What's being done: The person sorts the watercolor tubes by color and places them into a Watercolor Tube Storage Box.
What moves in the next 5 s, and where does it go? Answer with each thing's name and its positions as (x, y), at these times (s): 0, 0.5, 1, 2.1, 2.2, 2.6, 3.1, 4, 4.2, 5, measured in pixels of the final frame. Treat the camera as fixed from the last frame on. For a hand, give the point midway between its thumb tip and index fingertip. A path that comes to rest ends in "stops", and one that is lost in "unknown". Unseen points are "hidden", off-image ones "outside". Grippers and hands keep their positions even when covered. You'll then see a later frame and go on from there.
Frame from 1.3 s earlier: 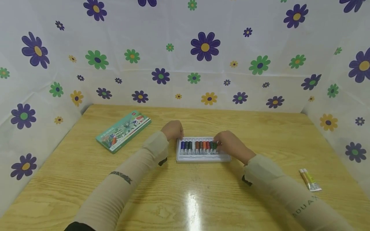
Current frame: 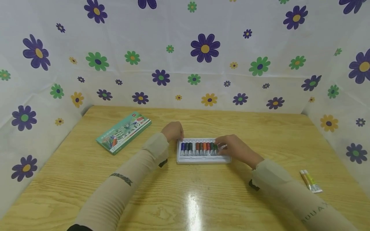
ochre paint tube: (307, 182) (307, 182) hidden (308, 181) (308, 181) (308, 181) (306, 180) (304, 181) (304, 181) (271, 153)
right hand: (209, 146) (222, 151) (250, 159) (290, 171) (290, 171) (289, 170) (289, 170) (287, 173) (285, 173) (257, 151)

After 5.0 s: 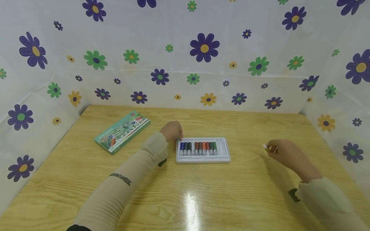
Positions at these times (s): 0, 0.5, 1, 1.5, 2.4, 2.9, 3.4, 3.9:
ochre paint tube: (270, 153) (238, 144) (221, 142) (220, 144) (218, 147) stops
right hand: (255, 150) (227, 142) (212, 138) (209, 140) (209, 143) (210, 144) (211, 148) (210, 149)

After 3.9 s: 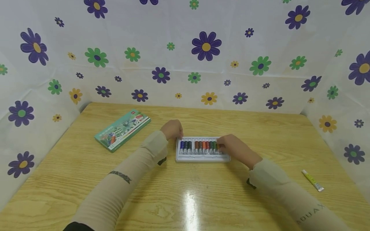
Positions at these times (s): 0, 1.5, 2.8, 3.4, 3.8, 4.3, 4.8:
yellow paint tube: (313, 180) (313, 180) (311, 180) (286, 159) (252, 143) (230, 140) (222, 140)
right hand: (211, 148) (284, 161) (293, 172) (269, 154) (238, 141) (218, 136) (211, 136)

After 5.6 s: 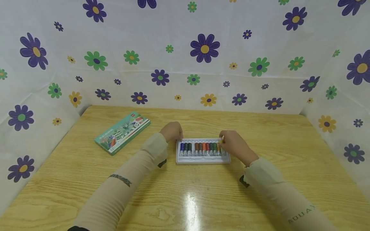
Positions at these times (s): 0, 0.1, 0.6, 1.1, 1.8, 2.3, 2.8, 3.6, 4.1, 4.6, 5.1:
left hand: (175, 139) (176, 139) (176, 139) (176, 139) (176, 139) (176, 139) (176, 139) (179, 136) (170, 132) (139, 123) (126, 126)
right hand: (211, 141) (211, 141) (213, 142) (213, 143) (213, 144) (213, 146) (212, 145) (208, 146) (205, 148) stops

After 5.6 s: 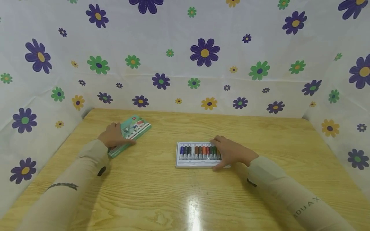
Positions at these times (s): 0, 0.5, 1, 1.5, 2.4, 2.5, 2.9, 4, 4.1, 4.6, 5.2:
light green paint tube: (215, 151) (215, 151) (219, 152) (232, 149) (259, 141) (260, 141) (262, 140) (258, 141) (257, 141) (253, 143) (247, 143)
ochre paint tube: (219, 152) (219, 152) (222, 153) (235, 151) (264, 142) (266, 142) (268, 140) (262, 142) (261, 142) (258, 144) (252, 143)
white plastic paint tray: (203, 155) (203, 155) (206, 154) (218, 151) (243, 142) (245, 142) (247, 141) (242, 143) (241, 143) (239, 147) (233, 146)
teal watercolor box: (124, 136) (123, 137) (129, 139) (131, 141) (157, 143) (162, 144) (174, 144) (176, 144) (176, 144) (174, 145) (180, 145)
left hand: (126, 131) (126, 133) (134, 136) (136, 138) (159, 141) (163, 141) (174, 142) (176, 141) (175, 142) (175, 143) (180, 143)
right hand: (204, 152) (203, 153) (206, 153) (218, 150) (243, 143) (244, 143) (247, 142) (242, 144) (241, 144) (237, 146) (232, 146)

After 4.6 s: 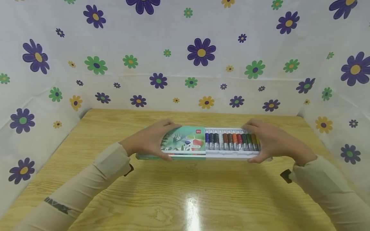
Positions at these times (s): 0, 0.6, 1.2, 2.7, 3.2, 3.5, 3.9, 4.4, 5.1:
light green paint tube: (249, 141) (243, 140) (239, 142) (233, 140) (230, 140) (229, 140) (223, 137) (219, 140) hidden
ochre paint tube: (254, 141) (248, 140) (244, 142) (238, 141) (235, 140) (234, 140) (227, 137) (223, 139) hidden
white plastic paint tray: (235, 144) (230, 144) (227, 145) (225, 144) (228, 145) (227, 144) (224, 142) (221, 144) (223, 145)
teal watercolor box: (172, 142) (178, 143) (183, 144) (190, 144) (192, 144) (192, 143) (185, 143) (181, 144) (188, 144)
left hand: (173, 141) (178, 141) (183, 142) (189, 141) (191, 142) (190, 141) (185, 141) (181, 142) (187, 142)
right hand: (234, 144) (229, 143) (225, 144) (219, 143) (216, 143) (215, 142) (221, 139) (223, 142) (213, 143)

